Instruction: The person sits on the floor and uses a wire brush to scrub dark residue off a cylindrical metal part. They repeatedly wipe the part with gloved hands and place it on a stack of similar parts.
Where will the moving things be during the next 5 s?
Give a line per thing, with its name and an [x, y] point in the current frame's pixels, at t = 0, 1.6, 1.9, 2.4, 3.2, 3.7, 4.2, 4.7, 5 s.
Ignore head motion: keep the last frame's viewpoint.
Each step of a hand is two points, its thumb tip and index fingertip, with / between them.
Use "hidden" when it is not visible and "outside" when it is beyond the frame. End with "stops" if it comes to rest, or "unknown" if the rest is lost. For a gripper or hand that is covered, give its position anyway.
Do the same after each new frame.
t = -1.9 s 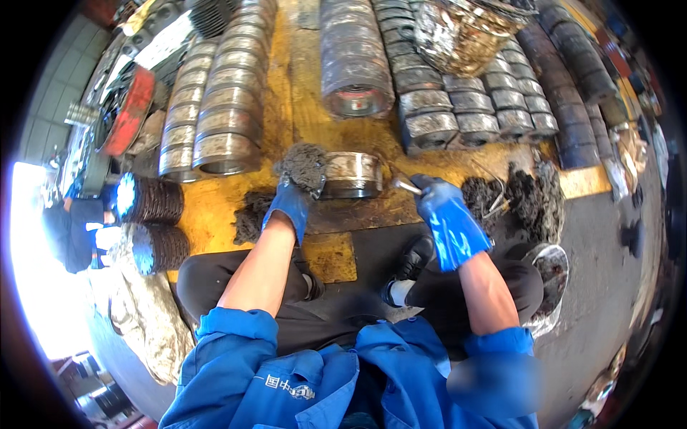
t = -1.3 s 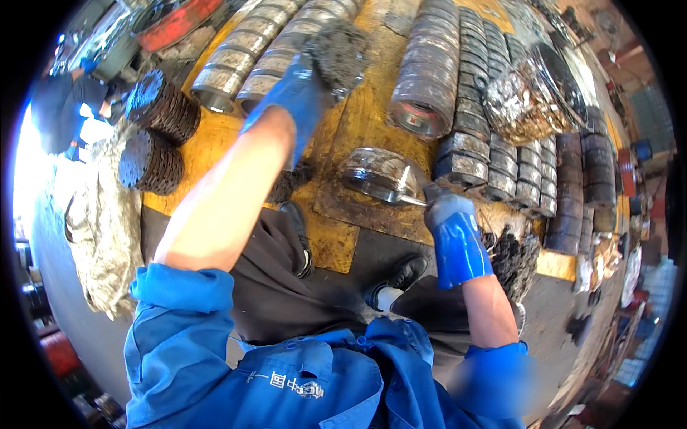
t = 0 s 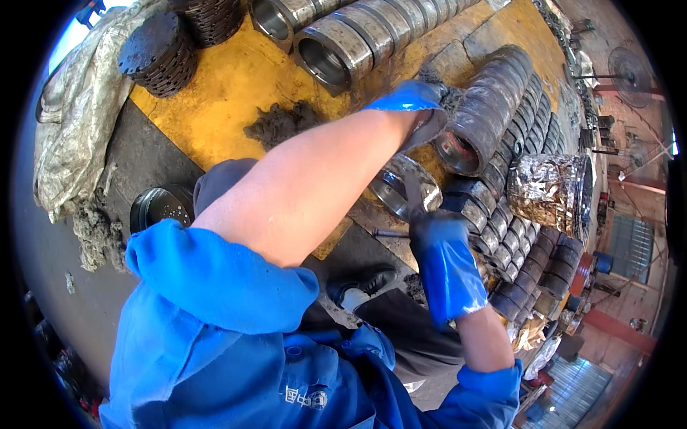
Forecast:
dark gray wad of cotton waste: [442, 99] [434, 118] [439, 125] [445, 146] [448, 167] [435, 176] [463, 183] [468, 207] [444, 223]
flat metal scraper: [413, 193] [436, 225] [447, 231] [435, 234] [441, 274] [443, 290] [432, 294] stops
small steel wrench: [392, 234] [392, 234] [392, 234] [427, 246] [446, 265] hidden hidden hidden hidden
left hand: [450, 80]/[450, 89] [439, 98]/[432, 109] [436, 102]/[444, 112] [436, 120]/[445, 129] [441, 136]/[442, 145] [434, 145]/[432, 153] [453, 154]/[449, 160] [466, 219]/[468, 200] [409, 154]/[407, 145]
right hand: [426, 231]/[426, 221] [436, 258]/[433, 241] [448, 256]/[448, 243] [439, 262]/[439, 255] [467, 282]/[467, 270] [448, 309]/[443, 308] [489, 284]/[482, 282] [460, 199]/[453, 186] [449, 222]/[443, 213]

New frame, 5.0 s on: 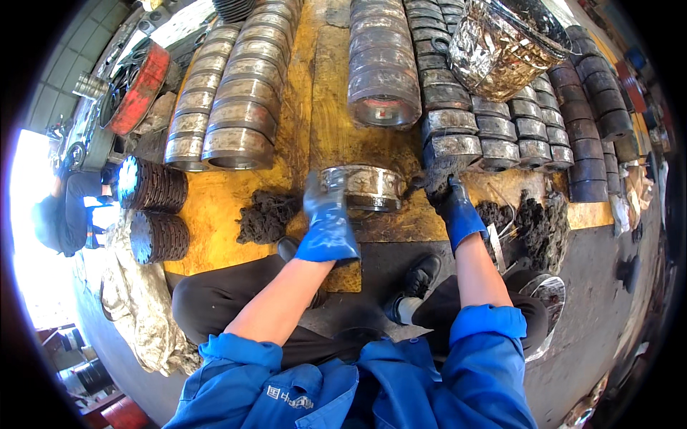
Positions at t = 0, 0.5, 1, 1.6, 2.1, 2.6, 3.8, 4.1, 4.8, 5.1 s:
cylindrical steel ring housing: [364, 188] [353, 187] [349, 188] [348, 188] [345, 180] [339, 183] [347, 178] [347, 175] [345, 183] [335, 193]
dark gray wad of cotton waste: [438, 178] [435, 183] [435, 183] [427, 182] [362, 154] [362, 149] [380, 187] [365, 141] [371, 206] [340, 151]
left hand: [315, 168]/[318, 160] [331, 176]/[351, 176] [342, 163]/[329, 169] [325, 163]/[324, 161] [329, 161]/[330, 158] [319, 162]/[317, 157] [322, 159]/[322, 153] [323, 162]/[321, 154] [314, 156]/[316, 150] [324, 170]/[333, 168]
right hand: [448, 172]/[437, 168] [386, 163]/[385, 159] [367, 196]/[373, 191] [424, 187]/[430, 179] [363, 168]/[368, 157] [358, 160]/[359, 159] [369, 196]/[373, 198] [372, 147]/[373, 150] [373, 206]/[372, 205] [348, 170]/[352, 170]

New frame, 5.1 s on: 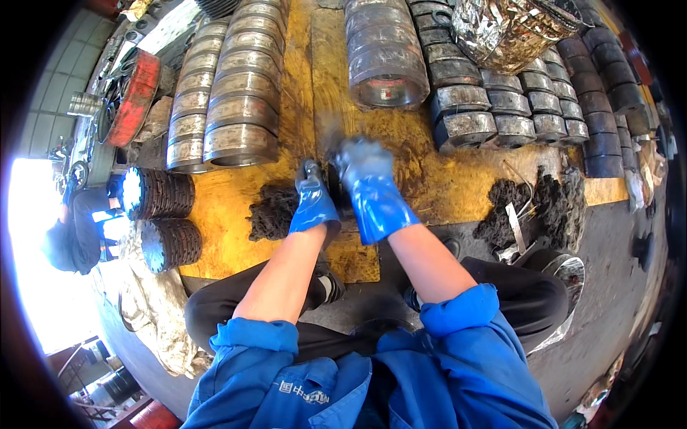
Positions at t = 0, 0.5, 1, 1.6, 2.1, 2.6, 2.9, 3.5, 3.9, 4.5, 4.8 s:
cylindrical steel ring housing: [336, 184] [338, 177] [338, 177] [336, 173] [325, 190] [321, 202] [321, 202] [325, 177] [350, 183] [344, 174] [341, 184]
dark gray wad of cotton waste: [335, 139] [336, 220] [300, 209] [283, 204] [276, 195] [329, 141] [348, 152] [345, 159] [342, 155] [344, 138] [343, 119]
left hand: [322, 160]/[332, 156] [351, 215]/[363, 207] [278, 199]/[294, 192] [280, 220]/[256, 215] [283, 193]/[285, 194] [329, 153]/[308, 133] [392, 166]/[367, 134] [310, 190]/[307, 183] [313, 181]/[316, 173] stops
right hand: [348, 158]/[351, 156] [350, 232]/[345, 219] [321, 200]/[314, 186] [339, 175]/[335, 155] [339, 169]/[337, 150] [359, 130]/[344, 118] [397, 128]/[374, 126] [327, 186]/[326, 158] [322, 133]/[320, 124] [327, 122]/[329, 129] [311, 164]/[309, 144]

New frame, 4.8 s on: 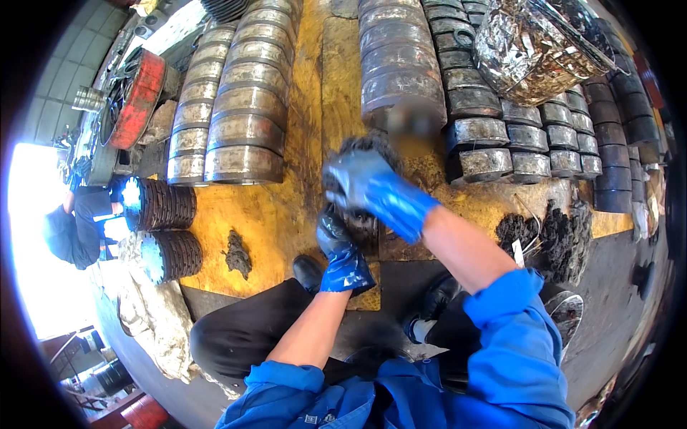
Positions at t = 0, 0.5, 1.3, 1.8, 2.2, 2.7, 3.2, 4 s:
cylindrical steel ring housing: [360, 218] [359, 211] [364, 210] [366, 209] [360, 208] [361, 204] [371, 208] [369, 207]
dark gray wad of cotton waste: [369, 152] [366, 163] [390, 164] [390, 241] [391, 201] [399, 203] [390, 261] [356, 244]
left hand: [329, 212]/[336, 204] [324, 216]/[333, 205] [323, 212]/[336, 201] [339, 205]/[353, 195] [332, 210]/[347, 199] [334, 202]/[347, 195] [375, 260]/[386, 268] [355, 233]/[363, 228]
right hand: [331, 197]/[331, 175] [368, 145]/[365, 146] [393, 179]/[395, 178] [389, 235]/[389, 233] [386, 206]/[402, 196] [392, 223]/[400, 212] [386, 272]/[391, 261] [373, 186]/[375, 170]

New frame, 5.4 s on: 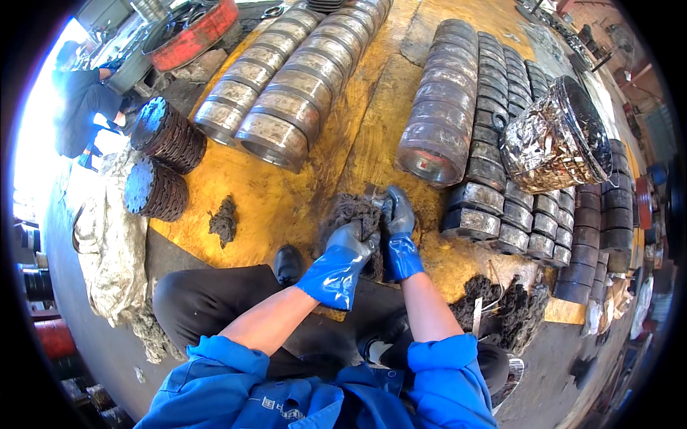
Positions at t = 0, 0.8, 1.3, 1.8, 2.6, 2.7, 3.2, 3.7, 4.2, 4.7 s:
cylindrical steel ring housing: [376, 209] [367, 236] [363, 224] [371, 221] [373, 222] [365, 220] [372, 233] [372, 233] [372, 233] [372, 220]
dark gray wad of cotton waste: [352, 214] [389, 202] [389, 165] [384, 187] [335, 229] [324, 218] [284, 166] [237, 198] [271, 211] [271, 211]
left hand: [375, 237]/[372, 226] [395, 169]/[382, 162] [380, 168]/[378, 158] [375, 202]/[377, 193] [343, 236]/[346, 231] [344, 226]/[349, 217] [297, 196]/[307, 184] [236, 173]/[240, 173] [335, 242]/[336, 228] [374, 269]/[373, 261]
right hand: [391, 201]/[393, 189] [401, 204]/[407, 200] [404, 204]/[409, 200] [413, 207]/[417, 203] [399, 200]/[403, 197] [394, 195]/[396, 194] [428, 253]/[424, 252] [410, 246]/[404, 248] [410, 214]/[407, 215] [411, 214]/[404, 212]

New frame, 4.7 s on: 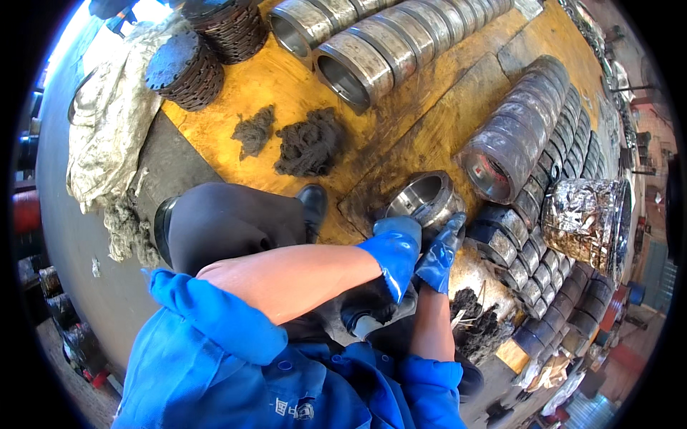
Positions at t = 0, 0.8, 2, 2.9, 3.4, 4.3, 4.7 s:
cylindrical steel ring housing: [425, 204] [433, 228] [435, 224] [436, 223] [436, 223] [457, 218] [455, 210]
dark gray wad of cotton waste: [310, 143] [310, 143] [322, 129] [512, 246] [495, 267] [476, 294] [507, 258]
left hand: [405, 251]/[405, 242] [374, 266]/[373, 254] [307, 166]/[313, 141] [510, 229]/[519, 189] [450, 239]/[488, 213] [471, 210]/[487, 193] [464, 197]/[478, 180]
right hand: [461, 215]/[450, 208] [477, 248]/[460, 235] [472, 213]/[478, 206] [532, 246]/[513, 214] [496, 274]/[494, 266] [481, 301]/[479, 295] [498, 268]/[513, 262]

